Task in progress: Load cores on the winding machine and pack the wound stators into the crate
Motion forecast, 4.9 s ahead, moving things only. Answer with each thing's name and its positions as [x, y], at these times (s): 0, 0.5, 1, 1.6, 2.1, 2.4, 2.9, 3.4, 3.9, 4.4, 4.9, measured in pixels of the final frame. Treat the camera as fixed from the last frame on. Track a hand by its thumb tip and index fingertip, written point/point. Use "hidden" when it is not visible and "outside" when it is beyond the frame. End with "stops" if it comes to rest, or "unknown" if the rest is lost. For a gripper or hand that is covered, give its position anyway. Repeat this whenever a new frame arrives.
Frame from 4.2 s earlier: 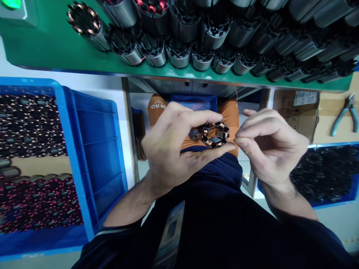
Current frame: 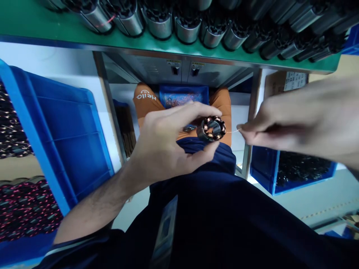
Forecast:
copper-wound stator: [211, 129] [211, 131] outside outside outside stops
red-wound stator: hidden hidden hidden hidden hidden hidden hidden [230, 98] [252, 79] [238, 93] [223, 105]
right hand: [237, 143]/[256, 139] [232, 146]/[253, 149] [223, 148]/[228, 150] [217, 147]/[222, 152] unknown

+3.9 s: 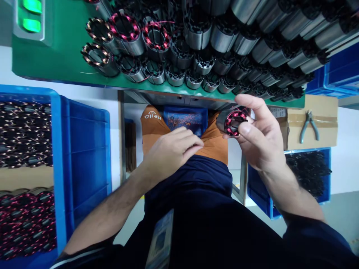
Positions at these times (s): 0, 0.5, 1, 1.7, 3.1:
red-wound stator: [233, 121] [225, 129] [216, 136] [216, 144] [207, 142]
left hand: [199, 142]/[200, 147] [206, 128]/[207, 133] [213, 132]/[207, 137] [224, 152]/[227, 132] [225, 148]/[217, 132]
right hand: [236, 124]/[235, 98] [227, 135]/[229, 106] [215, 154]/[221, 115] [215, 155]/[216, 123] [220, 145]/[223, 143]

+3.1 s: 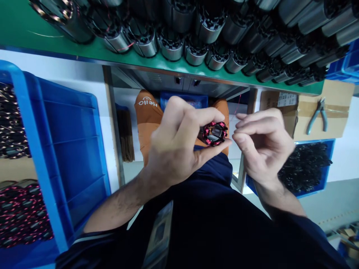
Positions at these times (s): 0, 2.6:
red-wound stator: [214, 133] [219, 149]
left hand: [234, 140]/[226, 121] [223, 157]/[231, 147]
right hand: [228, 137]/[232, 134] [243, 177]/[260, 162]

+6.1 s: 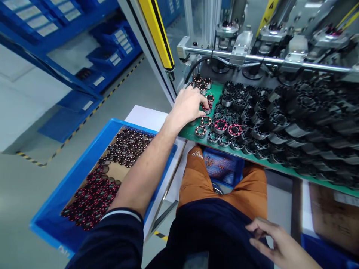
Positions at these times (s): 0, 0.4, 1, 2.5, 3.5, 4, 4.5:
red-wound stator: [206, 107] [241, 146] [273, 210] [272, 195] [269, 204] [266, 206] [262, 208]
left hand: [203, 112]/[205, 108] [237, 144]/[239, 130] [273, 219]/[277, 222] [254, 198]/[251, 197] [270, 198]/[259, 194] [267, 204]/[261, 200] [267, 234]/[269, 193]
right hand: [249, 237]/[246, 232] [270, 219]/[261, 206] [281, 206]/[266, 200] [275, 203]/[270, 182] [265, 218]/[269, 192] [260, 224]/[272, 191] [259, 228]/[273, 191]

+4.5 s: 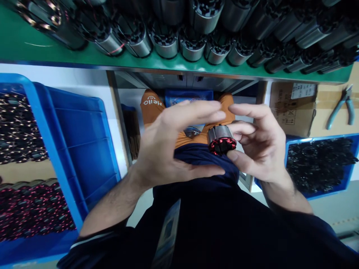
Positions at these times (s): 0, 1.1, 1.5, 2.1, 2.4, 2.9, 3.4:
red-wound stator: [221, 140] [211, 145] [210, 143] [210, 135] [206, 142] [211, 145] [204, 143]
left hand: [227, 168]/[227, 115] [229, 157]/[231, 138] [235, 153]/[225, 137] [242, 153]/[219, 125] [242, 164]/[205, 141] [229, 144]/[212, 140] [212, 139]/[203, 135]
right hand: [219, 163]/[233, 108] [257, 136]/[250, 115] [260, 116]/[258, 124] [223, 144]/[228, 137] [215, 141]/[213, 131] [215, 143]/[216, 139] [208, 141]/[210, 138]

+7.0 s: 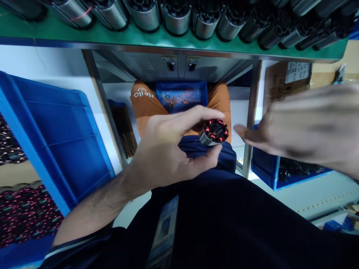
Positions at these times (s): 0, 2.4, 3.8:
red-wound stator: [214, 132] outside outside

